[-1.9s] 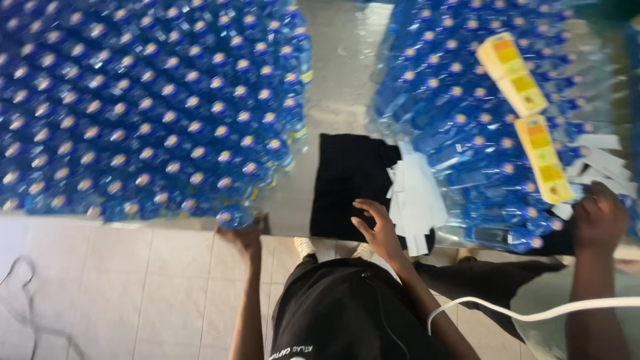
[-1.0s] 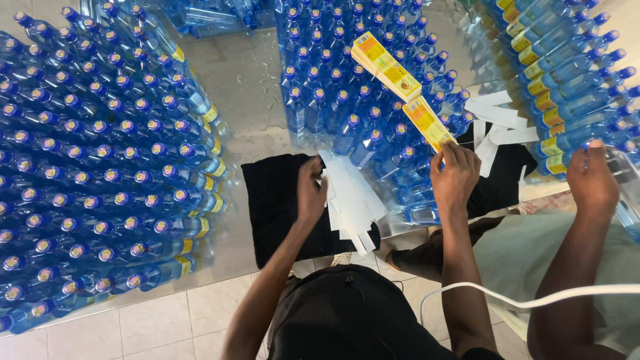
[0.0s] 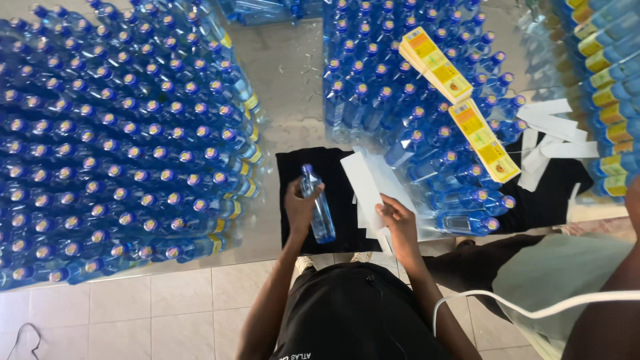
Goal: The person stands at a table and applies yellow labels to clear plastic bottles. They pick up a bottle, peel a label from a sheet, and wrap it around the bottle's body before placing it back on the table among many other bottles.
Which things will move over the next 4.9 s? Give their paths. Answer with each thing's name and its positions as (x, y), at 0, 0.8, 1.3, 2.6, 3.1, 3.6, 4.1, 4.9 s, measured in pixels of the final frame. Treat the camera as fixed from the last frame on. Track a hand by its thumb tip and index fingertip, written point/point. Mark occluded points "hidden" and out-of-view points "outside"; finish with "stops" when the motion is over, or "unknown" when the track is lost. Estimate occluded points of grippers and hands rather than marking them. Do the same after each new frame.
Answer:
clear blue plastic bottle: (317, 205) (324, 216) stops
yellow bottle label: (364, 190) (339, 204) (340, 206) (326, 209) (342, 218) (358, 218) (413, 211) (329, 216)
left hand: (325, 187)/(305, 180) (313, 198)/(314, 196) (324, 207)/(326, 204) (286, 197)/(289, 198) (316, 206)/(318, 200) (368, 229)/(363, 202) (332, 171)/(341, 171) (325, 206)/(325, 203)
right hand: (378, 205)/(379, 196) (360, 215)/(359, 198) (334, 216)/(335, 194) (375, 225)/(374, 218) (357, 206)/(353, 206) (360, 215)/(359, 213) (445, 223)/(449, 218) (353, 245)/(349, 244)

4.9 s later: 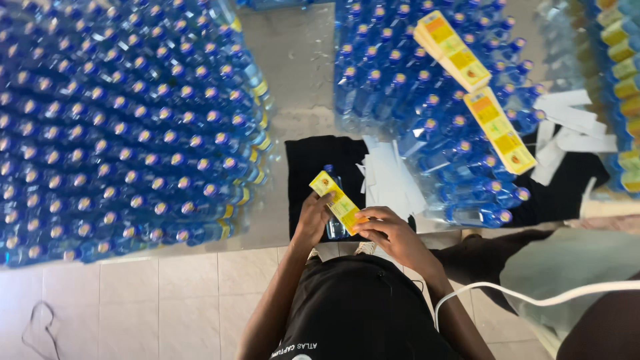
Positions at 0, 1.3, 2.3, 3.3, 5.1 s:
clear blue plastic bottle: (334, 205) (334, 205) (331, 198) (331, 176) hidden
yellow bottle label: (337, 202) (336, 220) (332, 219) (319, 196) hidden
left hand: (333, 192)/(332, 189) (323, 219)/(316, 222) (324, 217)/(319, 220) (334, 228)/(320, 204) (401, 167)/(395, 138)
right hand: (361, 231)/(356, 230) (351, 222)/(352, 222) (348, 222)/(356, 205) (322, 204)/(334, 185) (426, 194)/(419, 177)

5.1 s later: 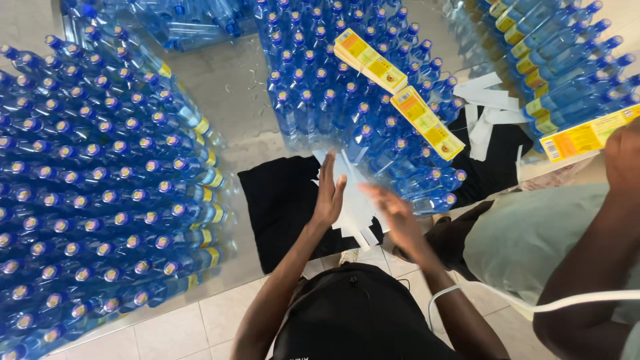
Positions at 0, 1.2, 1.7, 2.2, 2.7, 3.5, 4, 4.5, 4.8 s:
yellow bottle label: hidden (351, 169) (315, 213) (309, 210) (302, 222) (302, 215) (315, 227) (328, 230) (349, 234)
left hand: (346, 180)/(336, 154) (307, 207)/(286, 205) (274, 204)/(277, 196) (296, 217)/(295, 210) (296, 217)/(301, 216) (259, 211)/(263, 210) (293, 218)/(292, 208) (328, 226)/(324, 211) (331, 207)/(336, 208)
right hand: (373, 199)/(364, 185) (378, 193)/(380, 182) (340, 222)/(338, 211) (302, 224)/(302, 205) (298, 228)/(296, 215) (346, 226)/(344, 226) (325, 210)/(324, 209) (333, 219)/(327, 215) (351, 216)/(347, 212)

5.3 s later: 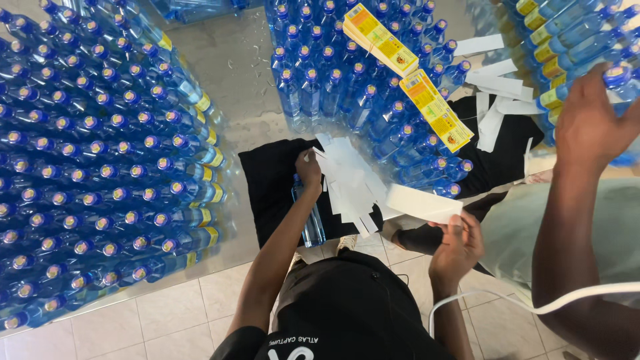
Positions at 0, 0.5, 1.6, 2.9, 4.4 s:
yellow bottle label: (424, 205) (331, 200) (313, 230) (303, 226) (288, 218)
left hand: (315, 151)/(315, 149) (314, 183)/(324, 182) (298, 233)/(296, 238) (300, 228)/(296, 230) (306, 229)/(275, 209)
right hand: (452, 217)/(455, 210) (346, 226)/(335, 222) (328, 224)/(332, 221) (320, 223)/(322, 214) (286, 234)/(290, 207)

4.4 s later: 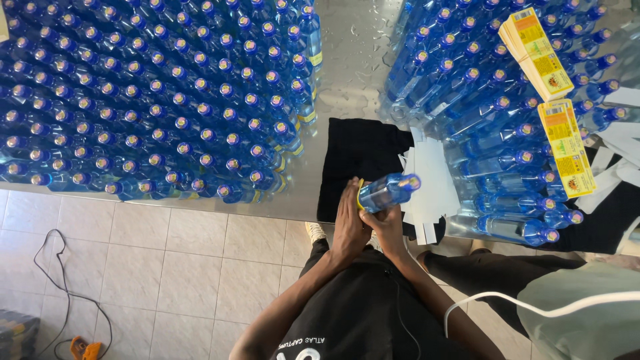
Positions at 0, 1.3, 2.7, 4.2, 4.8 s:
clear blue plastic bottle: hidden hidden (366, 133) (387, 188) (387, 188)
yellow bottle label: hidden hidden (499, 170) (409, 182) (412, 203)
left hand: (373, 213)/(356, 183) (396, 201)/(408, 183) (376, 123)/(348, 110) (397, 180)/(398, 180) (400, 187)/(401, 188)
right hand: (356, 210)/(369, 187) (407, 170)/(419, 141) (508, 202)/(518, 192) (399, 187)/(405, 171) (420, 184)/(415, 182)

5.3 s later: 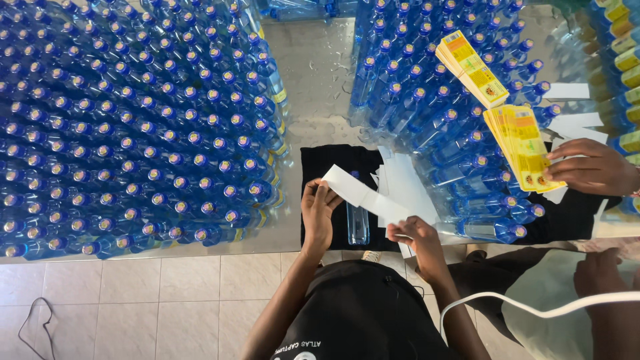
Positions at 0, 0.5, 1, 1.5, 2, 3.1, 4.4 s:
yellow bottle label: (364, 196) (368, 216) (386, 212) (396, 224) (477, 233) (357, 215) (359, 231)
white label backing strip: hidden hidden hidden (383, 211) (393, 178) hidden hidden
left hand: (324, 184)/(325, 185) (367, 200)/(368, 195) (386, 224)/(382, 197) (383, 189)/(391, 190) (385, 152)/(387, 146) (349, 220)/(349, 221) (350, 231)/(346, 239)
right hand: (404, 220)/(401, 223) (382, 205)/(380, 200) (396, 209)/(392, 204) (409, 214)/(406, 207) (497, 244)/(501, 237) (404, 227)/(385, 219) (372, 231)/(373, 234)

